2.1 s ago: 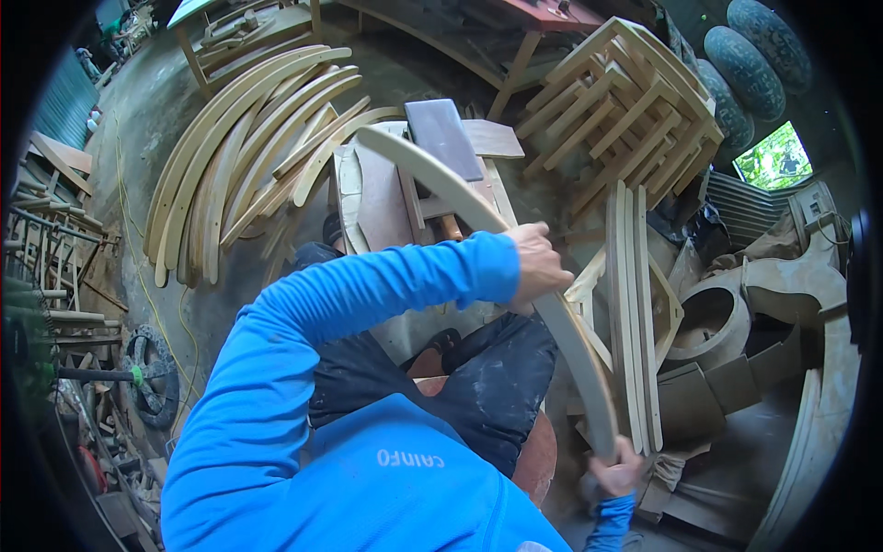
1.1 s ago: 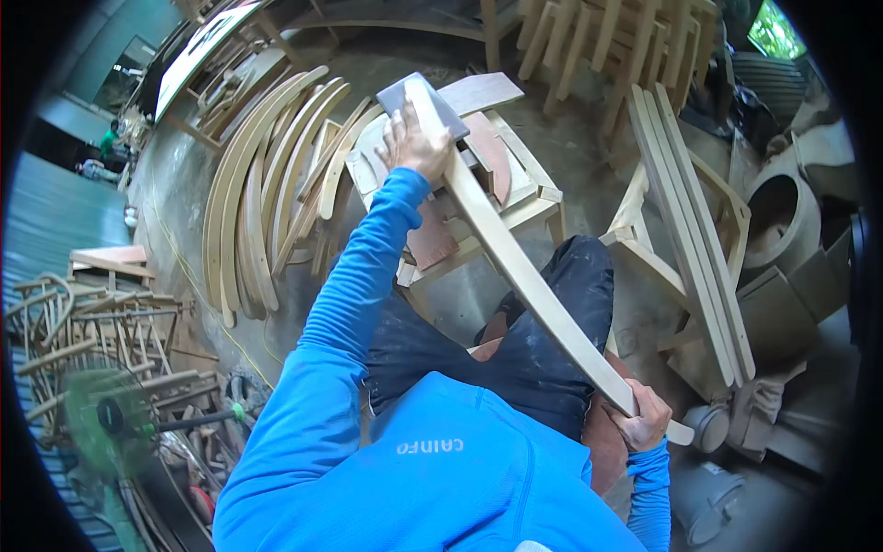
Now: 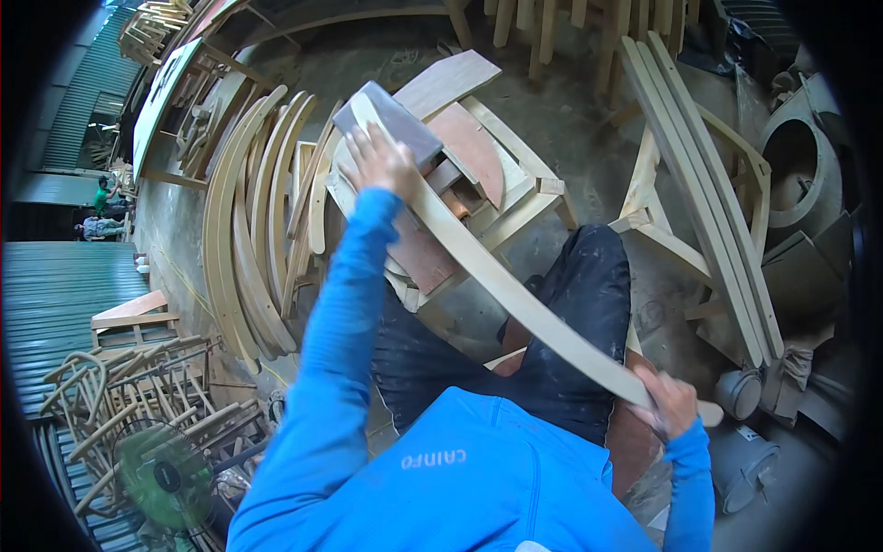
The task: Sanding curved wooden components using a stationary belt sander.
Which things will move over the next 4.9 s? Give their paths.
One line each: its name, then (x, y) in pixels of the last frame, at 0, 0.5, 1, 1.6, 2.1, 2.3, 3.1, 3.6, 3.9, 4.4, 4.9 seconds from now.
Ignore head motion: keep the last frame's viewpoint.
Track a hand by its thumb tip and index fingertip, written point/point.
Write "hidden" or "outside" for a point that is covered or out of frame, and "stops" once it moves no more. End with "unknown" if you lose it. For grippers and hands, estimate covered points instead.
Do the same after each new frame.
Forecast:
long curved wooden rail: (494, 283) (467, 259) (466, 259) (416, 171) (458, 228) (465, 241) (405, 160) (373, 125) (396, 164) (475, 209) (388, 124)
left hand: (400, 147)/(366, 123) (365, 125)/(334, 109) (381, 136)/(348, 115) (336, 80)/(314, 68) (422, 169)/(380, 141) (431, 177)/(389, 149) (343, 73)/(339, 69) (330, 68)/(314, 59) (366, 114)/(328, 98) (452, 157)/(405, 130) (362, 78)/(326, 67)
right hand: (631, 409)/(641, 370) (618, 389)/(621, 340) (637, 411)/(644, 367) (525, 268)/(519, 213) (590, 356)/(589, 305) (598, 381)/(598, 327) (514, 264)/(486, 235) (450, 201)/(428, 164) (525, 267)/(496, 234) (588, 330)/(568, 299) (464, 200)/(432, 166)

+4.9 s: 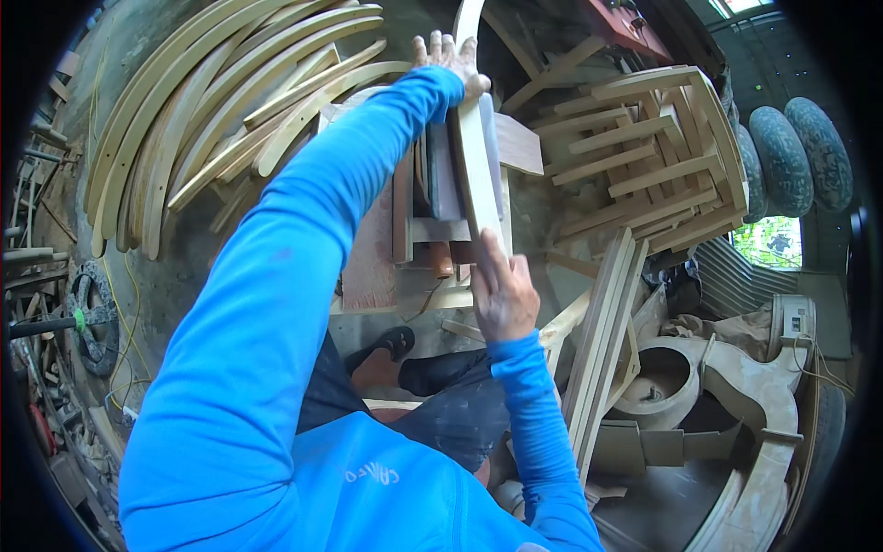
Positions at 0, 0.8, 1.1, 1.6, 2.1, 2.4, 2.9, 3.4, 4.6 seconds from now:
long curved wooden rail: (472, 145) (464, 118) (456, 73) (450, 81) (478, 299) (456, 328) (450, 175) (456, 187) (343, 195)
left hand: (480, 79)/(467, 35) (480, 62)/(464, 22) (467, 24)/(458, 4) (467, 28)/(468, 18) (492, 243)/(478, 174) (472, 205)/(465, 141) (453, 45)/(446, 10) (453, 78)/(447, 39) (302, 97)/(340, 84)
right hand: (478, 271)/(489, 229) (465, 237)/(464, 198) (454, 149)/(450, 113) (453, 175)/(451, 132) (487, 426)/(515, 393) (494, 504)/(506, 477) (499, 367)/(520, 317) (497, 360)/(513, 314) (462, 431)/(478, 410)

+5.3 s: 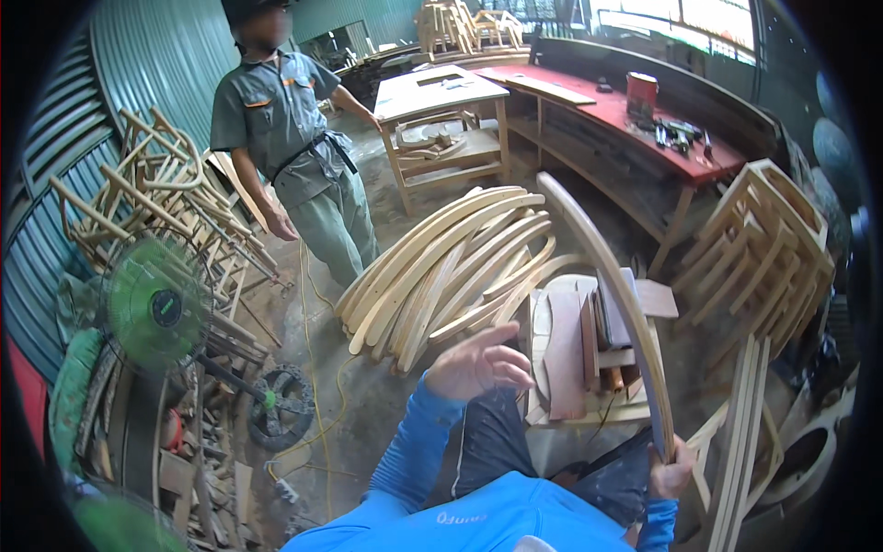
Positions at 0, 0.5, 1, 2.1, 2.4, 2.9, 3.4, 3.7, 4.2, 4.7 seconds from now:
long curved wooden rail: (635, 317) (759, 251) (841, 288) (781, 238) (696, 131) (760, 177) (817, 243) (749, 261) (625, 318) (610, 335)
left hand: (509, 369)/(533, 331) (577, 332)/(566, 333) (692, 326)/(679, 318) unknown
right hand: (651, 446)/(669, 432) (694, 433)/(699, 435) (737, 443)/(736, 445) (669, 447)/(673, 446) (712, 364)/(718, 344) (674, 401)/(674, 392) (716, 435)/(721, 432) (726, 415)/(724, 405) (670, 469)/(642, 478) (653, 481)/(625, 487)

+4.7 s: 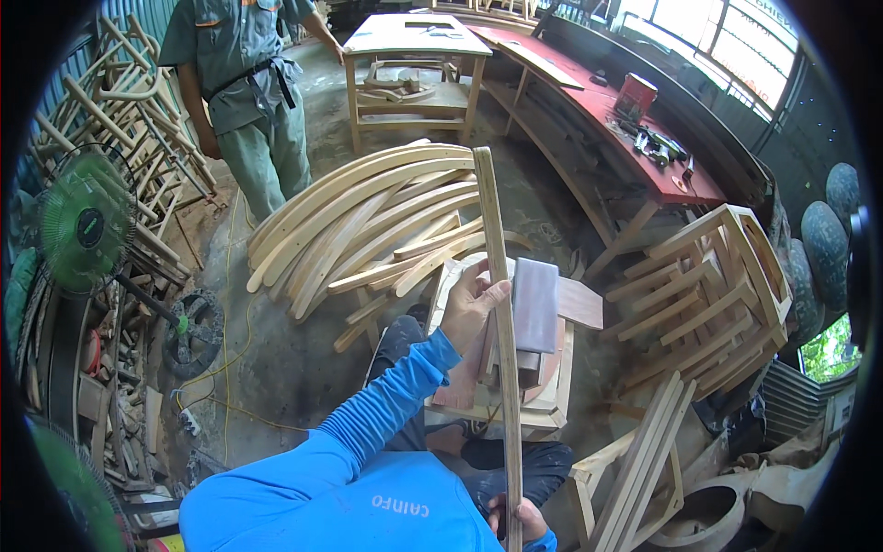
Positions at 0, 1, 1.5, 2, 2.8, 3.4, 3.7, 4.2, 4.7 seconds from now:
long curved wooden rail: (505, 338) (549, 368) (559, 374) (565, 385) (567, 372) (538, 362) (506, 369) (461, 413) (505, 389)
left hand: (504, 282)/(498, 262) (557, 347)/(557, 347) (492, 375)/(496, 365) (433, 374)/(439, 370) (375, 403)/(359, 407) (350, 413)/(337, 416) (352, 415)/(340, 416) (341, 403)/(343, 398) (273, 357)/(276, 349)
right hand: (522, 507)/(493, 501) (527, 521)/(546, 496) (521, 521)/(543, 504) (515, 516)/(538, 503) (512, 513)/(541, 500) (509, 483)/(530, 464) (495, 487)/(505, 458) (502, 530)/(508, 507) (508, 514)/(518, 499)

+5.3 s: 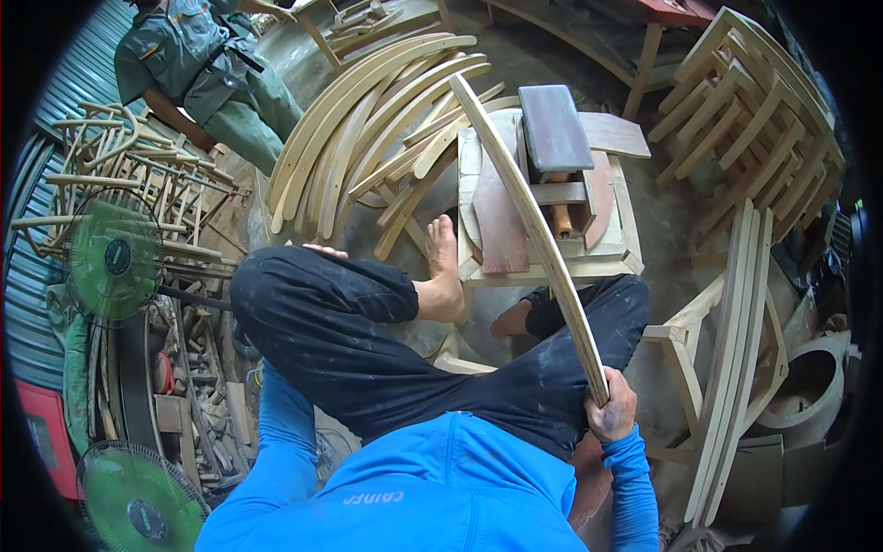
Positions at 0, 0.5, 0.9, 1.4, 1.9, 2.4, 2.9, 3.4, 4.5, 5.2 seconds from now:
long curved wooden rail: (544, 241) (521, 237) (543, 246) (535, 243) (531, 277) (538, 258) (540, 246) (525, 254) (531, 288) (518, 259)
left hand: (376, 264)/(362, 265) (447, 243)/(444, 230) (464, 250)/(460, 240) (448, 236)/(451, 245) (482, 283)/(487, 282) (479, 283)/(480, 266) (433, 286)/(436, 273) (427, 304)/(432, 295) (445, 209)/(452, 203) (467, 194)/(475, 199)
right hand: (592, 390)/(598, 370) (582, 391)/(587, 369) (592, 398)/(599, 376) (598, 406)/(605, 381) (610, 407)/(616, 383) (607, 404)/(614, 377) (613, 395)/(617, 368) (600, 384)/(603, 356) (477, 331)/(484, 314) (593, 373)/(599, 355)

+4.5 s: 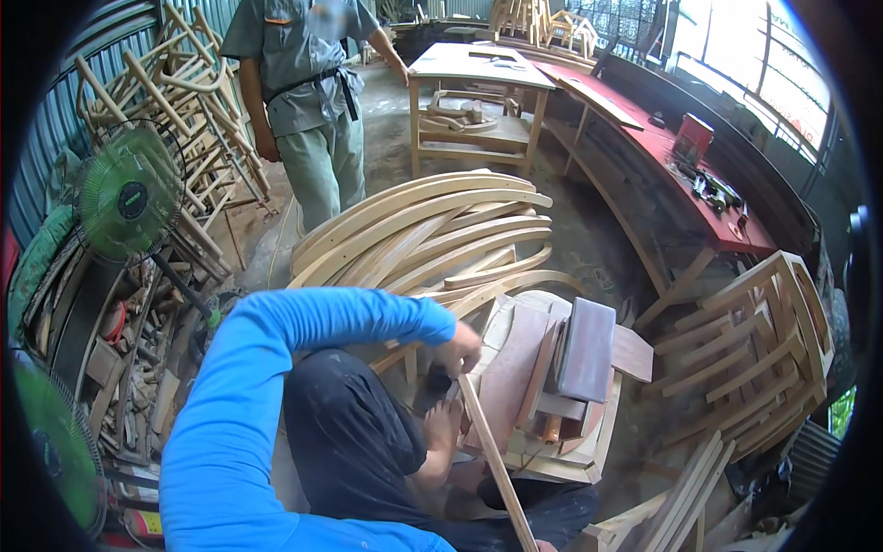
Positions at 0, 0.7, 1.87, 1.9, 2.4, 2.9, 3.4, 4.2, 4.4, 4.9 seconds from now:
long curved wooden rail: (494, 462) (498, 445) (532, 403) (539, 396) (560, 394) (527, 402) (557, 391) (533, 404) (553, 407) (637, 432)
left hand: (452, 379)/(460, 373) (479, 377)/(483, 382) (535, 255)/(541, 252) (522, 236)/(526, 230) (535, 283)/(520, 253) (534, 275)/(505, 221) (496, 216)/(524, 229) (516, 254)/(524, 257) (532, 269)/(530, 254) (611, 386)/(619, 348)
right hand: (427, 472)/(438, 461) (523, 548)/(533, 535) outside/(552, 538) outside/(557, 537) outside outside outside/(520, 544) outside/(503, 547) outside/(523, 546) outside/(639, 525)

